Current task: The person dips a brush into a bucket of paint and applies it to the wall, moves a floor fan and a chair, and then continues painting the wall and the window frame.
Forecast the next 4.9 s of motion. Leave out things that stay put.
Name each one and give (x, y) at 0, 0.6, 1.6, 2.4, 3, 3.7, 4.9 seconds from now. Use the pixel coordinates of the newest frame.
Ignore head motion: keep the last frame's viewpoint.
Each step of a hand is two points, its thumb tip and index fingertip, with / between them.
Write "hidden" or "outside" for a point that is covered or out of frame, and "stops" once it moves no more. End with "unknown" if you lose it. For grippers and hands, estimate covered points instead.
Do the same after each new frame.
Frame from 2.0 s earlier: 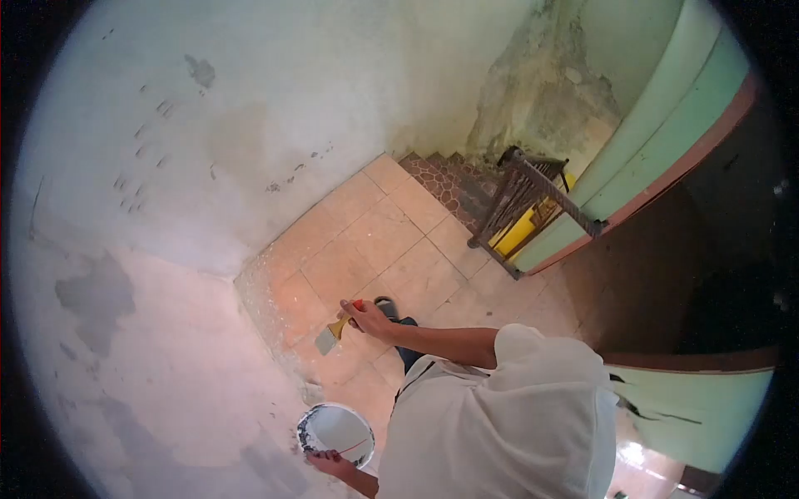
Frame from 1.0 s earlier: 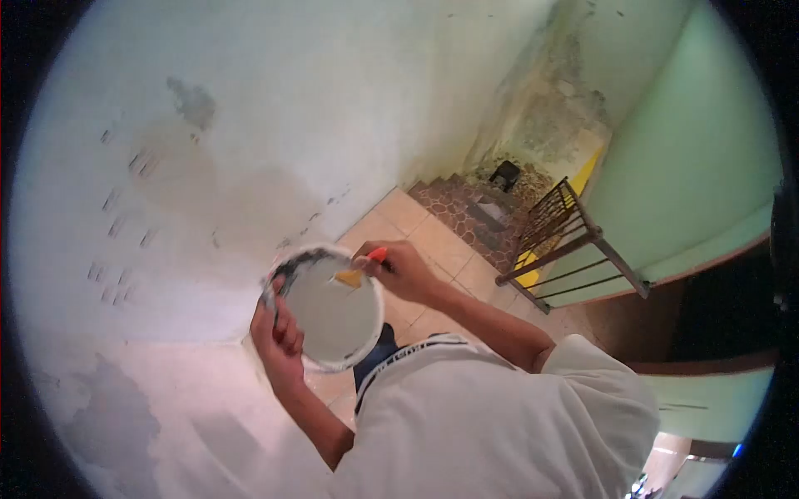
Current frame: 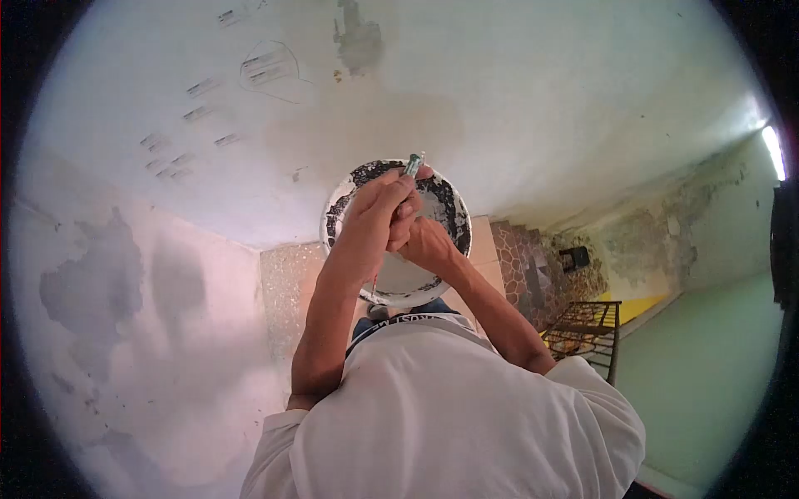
white paint bucket: (398, 235) (404, 260) (424, 226) (481, 230) (477, 225) (454, 225) (455, 222)
paintbrush with yellow and orange handle: hidden (465, 254) (475, 210) (559, 122) (575, 37) (593, 25) (612, 11)
left hand: (408, 176)/(431, 178) (419, 188)/(428, 203) (413, 171)/(423, 172) (459, 163)/(457, 199) (454, 158)/(463, 188) (429, 165)/(435, 194) (431, 164)/(437, 191)
right hand: (390, 237)/(401, 236) (469, 235)/(470, 236) (495, 189)/(481, 203) (570, 113)/(559, 110) (577, 64)/(581, 56) (597, 51)/(599, 37) (616, 40)/(617, 29)

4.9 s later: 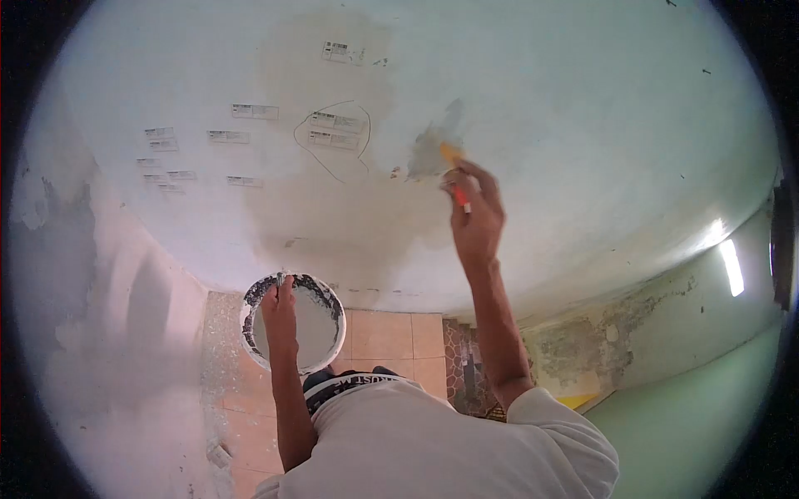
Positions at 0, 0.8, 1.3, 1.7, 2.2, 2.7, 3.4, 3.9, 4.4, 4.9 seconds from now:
white paint bucket: (295, 323) (299, 322) (310, 320) (316, 320) (317, 324) (311, 324) (299, 330) (287, 333) (281, 340) (275, 352)
paintbrush with yellow and orange handle: (452, 161) (440, 192) (435, 189) (487, 166) (479, 171) (424, 184) (406, 191) (457, 144) (476, 143) (480, 152)
left hand: (288, 278)/(288, 298) (291, 283)/(291, 300) (300, 279)/(293, 300) (300, 281)/(307, 283) (297, 282)/(301, 286) (287, 285)/(292, 285) (271, 292)/(278, 294) (261, 297)/(263, 307) (251, 301)/(258, 302) (242, 320)/(248, 318)
right hand: (451, 190)/(448, 180) (425, 226)/(431, 215) (424, 227)/(426, 215) (472, 194)/(478, 187) (465, 200)/(469, 190) (410, 226)/(414, 217) (393, 228)/(397, 219) (433, 189)/(436, 181) (461, 174)/(468, 165) (471, 183)/(474, 176)

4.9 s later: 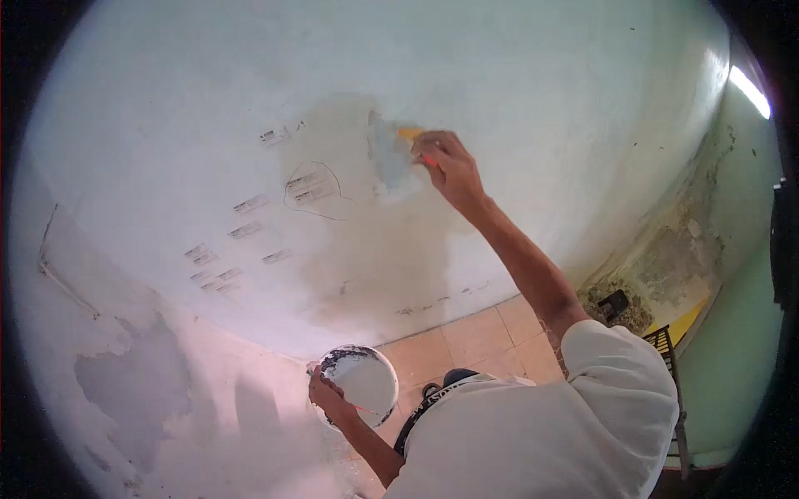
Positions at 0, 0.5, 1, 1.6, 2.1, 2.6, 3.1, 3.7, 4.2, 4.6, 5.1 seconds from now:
white paint bucket: (356, 388) (356, 421) outside outside hidden hidden hidden hidden hidden hidden hidden
paintbrush with yellow and orange handle: (411, 137) (441, 238) (536, 357) (498, 452) outside outside hidden hidden hidden hidden hidden
left hand: (317, 371)/(322, 368) (315, 429)/(322, 422) outside unknown
right hand: (422, 165)/(417, 158) (445, 249)/(444, 241) (540, 341)/(536, 348) (479, 438)/(487, 441) outside outside unknown

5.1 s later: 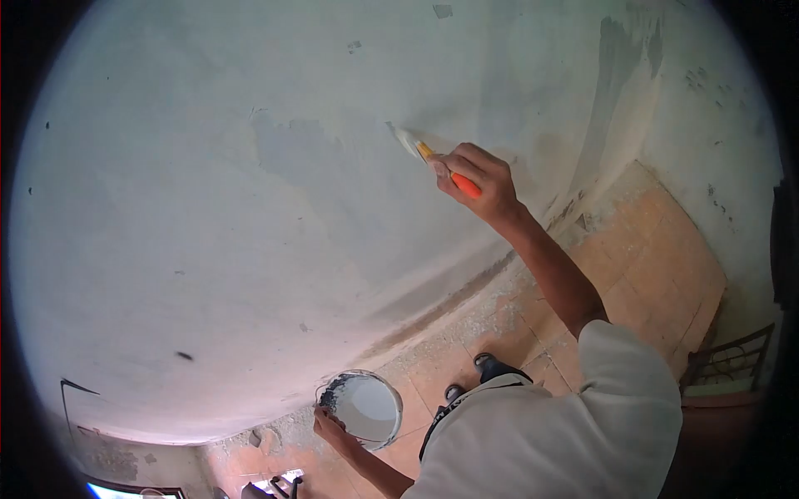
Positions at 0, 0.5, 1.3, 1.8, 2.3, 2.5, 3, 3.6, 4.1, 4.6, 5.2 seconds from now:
white paint bucket: (361, 409) (362, 405) (386, 388) (391, 384) (379, 385) (370, 390) (346, 462) (355, 490) outside outside outside
paintbrush with yellow and orange handle: (429, 156) (484, 160) (469, 185) (468, 207) (430, 170) (472, 241) (403, 292) (353, 326) (286, 384) (281, 419) (260, 459)
left hand: (315, 403)/(329, 409) (315, 404)/(329, 410) (341, 388)/(354, 394) (345, 388)/(358, 393) (333, 394)/(347, 397) (328, 399)/(339, 403) (325, 472)/(332, 468) outside outside outside outside
right hand: (437, 166)/(433, 158) (486, 166)/(489, 164) (471, 188)/(465, 177) (466, 206)/(463, 198) (440, 187)/(430, 172) (472, 246)/(473, 241) (520, 370)/(526, 371) (345, 327)/(349, 328) (283, 388)/(287, 389) (278, 421)/(283, 422) (262, 459)/(266, 457)

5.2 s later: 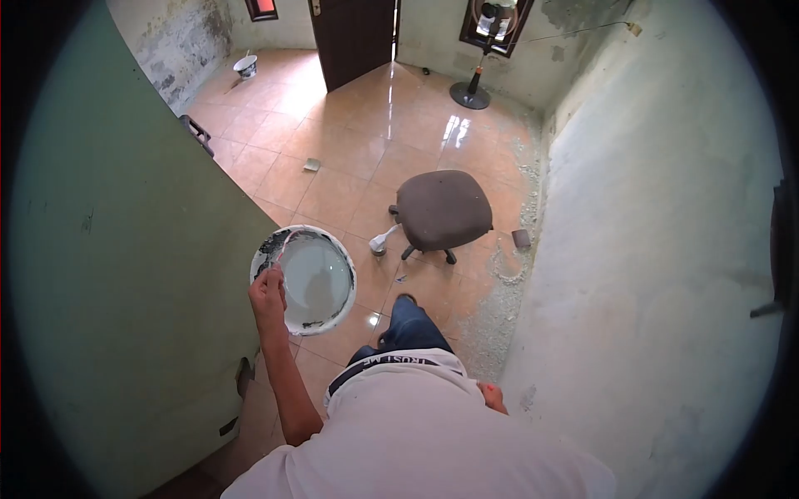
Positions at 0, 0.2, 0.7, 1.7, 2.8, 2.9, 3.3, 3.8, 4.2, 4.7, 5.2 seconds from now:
white paint bucket: (305, 279) (286, 236) (279, 133) (312, 29) (441, 9) (453, 14) (471, 27) (440, 11) (416, 15) (416, 19) (421, 22)
paintbrush with yellow and orange handle: (486, 352) (482, 324) (441, 175) (371, 165) (458, 111) (453, 120) (481, 102) (536, 77) (479, 65) (458, 49) (479, 40)
left hand: (277, 266)/(280, 285) (250, 214)/(256, 230) (244, 119)/(251, 129) (308, 18)/(307, 22) (439, 3)/(436, 6) (451, 8)/(448, 9) (462, 16)/(461, 18) (439, 4)/(438, 5) (413, 9)/(410, 10) (414, 15)/(411, 15) (419, 18)/(416, 19)
right hand: (482, 380)/(478, 385) (483, 318)/(478, 325) (444, 176)/(442, 176) (375, 164)/(371, 168) (462, 109)/(460, 112) (460, 119)/(454, 122) (488, 103)/(480, 103) (538, 76)/(536, 79) (482, 65)/(477, 67) (462, 48)/(457, 50) (481, 39)/(480, 42)

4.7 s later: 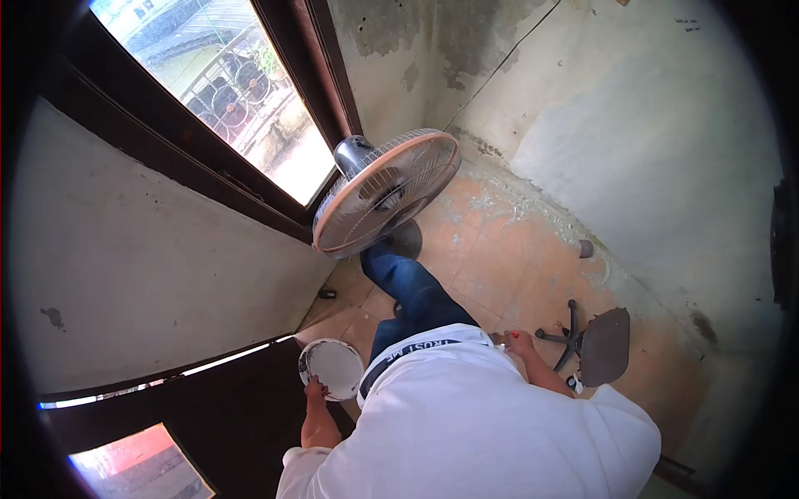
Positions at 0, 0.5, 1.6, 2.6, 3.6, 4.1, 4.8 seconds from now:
white paint bucket: (331, 369) (336, 357) (317, 328) (405, 234) (445, 149) (455, 118) (364, 198)
paintbrush with yellow and orange handle: (504, 337) (500, 294) (510, 308) (575, 296) (545, 232) (474, 97) (353, 207)
black pedestal fan with orange rim: (385, 200) (385, 200) (553, 220) (550, 279) (563, 276) stops
left hand: (316, 371)/(319, 378) (320, 359)/(324, 365) (300, 324)/(301, 331) (382, 217)/(380, 227) (437, 134)/(433, 140) (454, 110)/(458, 119) (367, 203)/(373, 203)
right hand: (505, 330)/(503, 337) (504, 293)/(500, 291) (514, 304)/(511, 305) (584, 291)/(583, 295) (559, 240)/(550, 241) (484, 114)/(480, 116) (361, 158)/(359, 155)

